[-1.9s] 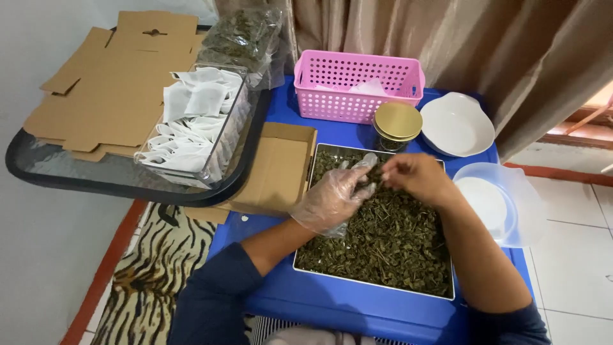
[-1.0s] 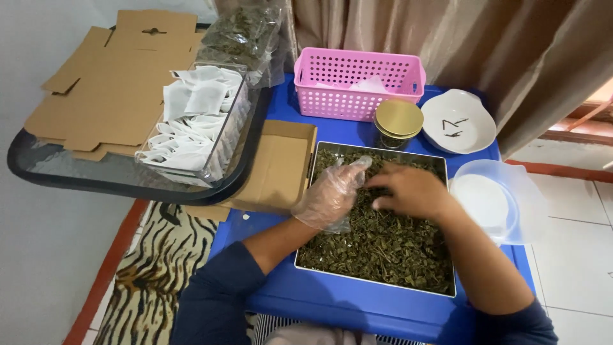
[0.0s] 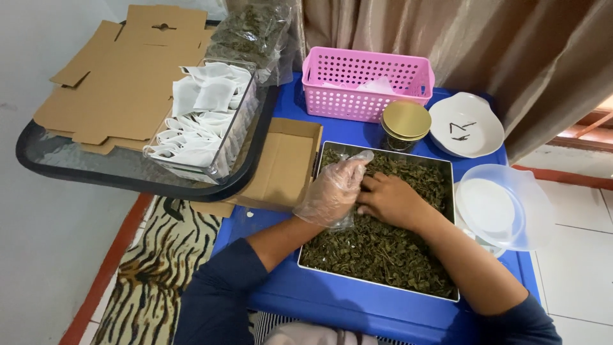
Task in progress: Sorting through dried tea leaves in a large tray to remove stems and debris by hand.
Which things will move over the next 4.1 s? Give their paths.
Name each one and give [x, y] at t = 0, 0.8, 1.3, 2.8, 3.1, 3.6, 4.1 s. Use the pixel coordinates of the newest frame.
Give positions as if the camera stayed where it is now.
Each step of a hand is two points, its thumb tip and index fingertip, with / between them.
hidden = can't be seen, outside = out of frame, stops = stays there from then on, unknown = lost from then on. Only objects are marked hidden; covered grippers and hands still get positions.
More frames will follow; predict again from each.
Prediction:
left hand: [370, 182]/[375, 178] [362, 172]/[369, 164] [371, 189]/[375, 182] [369, 183]/[374, 172] [371, 181]/[377, 168] [362, 185]/[367, 170] [350, 169]/[356, 165]
right hand: [359, 211]/[359, 199] [380, 189]/[378, 189] [399, 200]/[384, 195] [392, 189]/[385, 176] [390, 184]/[384, 176] [460, 145]/[469, 143] [476, 114]/[477, 116]

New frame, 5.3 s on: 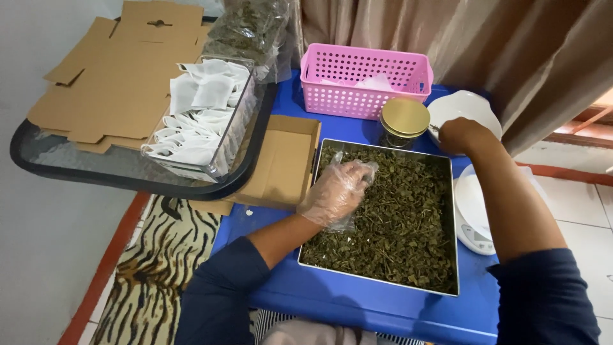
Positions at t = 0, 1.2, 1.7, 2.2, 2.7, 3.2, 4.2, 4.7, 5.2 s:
left hand: [344, 161]/[359, 159] [372, 187]/[369, 174] [362, 176]/[369, 162] [356, 177]/[367, 156] [359, 176]/[370, 159] [357, 193]/[363, 164] [355, 179]/[364, 165] [358, 170]/[370, 159] [363, 177]/[369, 162]
right hand: [443, 146]/[441, 143] [383, 207]/[369, 182] [352, 220]/[352, 189] [377, 201]/[373, 177] [363, 207]/[355, 198] [399, 203]/[390, 175] [417, 180]/[412, 180] [414, 154]/[413, 147] [378, 183]/[372, 182]

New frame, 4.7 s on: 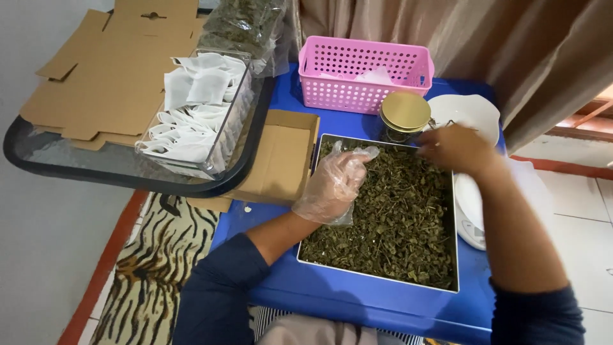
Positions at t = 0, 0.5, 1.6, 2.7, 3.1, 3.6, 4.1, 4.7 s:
left hand: [360, 167]/[371, 155] [365, 173]/[371, 158] [372, 171]/[383, 162] [348, 180]/[354, 166] [347, 182]/[355, 165] [344, 176]/[350, 167] [359, 176]/[366, 161] [372, 178]/[381, 154]
right hand: [417, 149]/[416, 142] [380, 179]/[374, 179] [473, 122]/[475, 112] [337, 240]/[325, 200] [370, 209]/[358, 189] [364, 189]/[357, 162] [389, 230]/[373, 193] [376, 199]/[368, 188]

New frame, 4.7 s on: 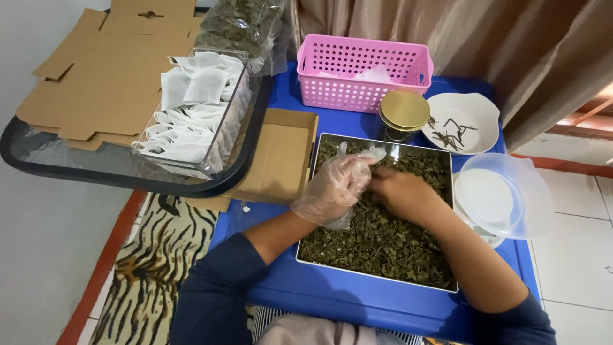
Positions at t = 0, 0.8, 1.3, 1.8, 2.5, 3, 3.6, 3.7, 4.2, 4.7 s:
left hand: [371, 175]/[380, 151] [377, 181]/[390, 153] [367, 184]/[381, 172] [374, 174]/[383, 165] [379, 184]/[392, 171] [377, 171]/[380, 147] [364, 165]/[374, 155] [363, 171]/[375, 154] [371, 175]/[384, 138] [373, 181]/[378, 168]
right hand: [375, 197]/[367, 187] [383, 170]/[382, 169] [387, 175]/[386, 166] [465, 120]/[460, 115] [398, 153]/[390, 148] [392, 160]/[389, 143] [387, 175]/[384, 171] [390, 166]/[383, 164] [391, 167]/[386, 159] [382, 170]/[380, 165]

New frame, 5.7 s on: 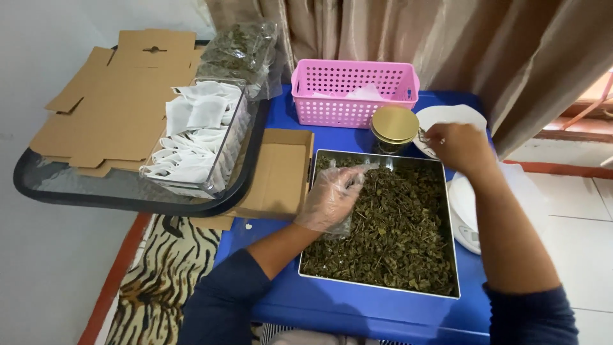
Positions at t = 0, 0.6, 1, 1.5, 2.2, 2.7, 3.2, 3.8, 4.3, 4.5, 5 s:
left hand: [364, 186]/[370, 177] [358, 184]/[364, 176] [353, 185]/[362, 171] [363, 184]/[369, 173] [364, 184]/[368, 175] [362, 180]/[372, 167] [362, 176]/[374, 165] [360, 187]/[369, 176] [366, 197]/[370, 184] [359, 194]/[361, 189] [382, 197]/[378, 170]
right hand: [433, 142]/[429, 136] [390, 182]/[384, 176] [374, 182]/[369, 181] [372, 176]/[368, 172] [425, 154]/[421, 150] [417, 182]/[417, 172] [456, 181]/[456, 189] [388, 197]/[380, 185] [378, 186]/[374, 184] [384, 179]/[381, 174] [387, 177]/[383, 171]

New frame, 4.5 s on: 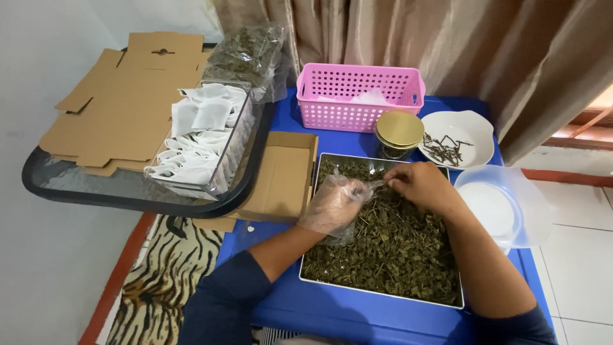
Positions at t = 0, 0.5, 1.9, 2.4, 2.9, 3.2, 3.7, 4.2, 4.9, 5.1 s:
left hand: [362, 199]/[364, 195] [384, 204]/[381, 177] [334, 169]/[375, 183] [332, 176]/[355, 187] [318, 175]/[347, 169] [331, 175]/[356, 171] [368, 207]/[361, 207] [323, 177]/[338, 186] [330, 173]/[347, 185] [334, 171]/[349, 178]
right hand: [388, 185]/[385, 180] [390, 183]/[387, 177] [448, 196]/[454, 189] [435, 191]/[428, 189] [392, 197]/[390, 195] [395, 191]/[392, 187] [384, 193]/[380, 190] [404, 179]/[401, 173] [414, 173]/[408, 166] [386, 216]/[379, 196]

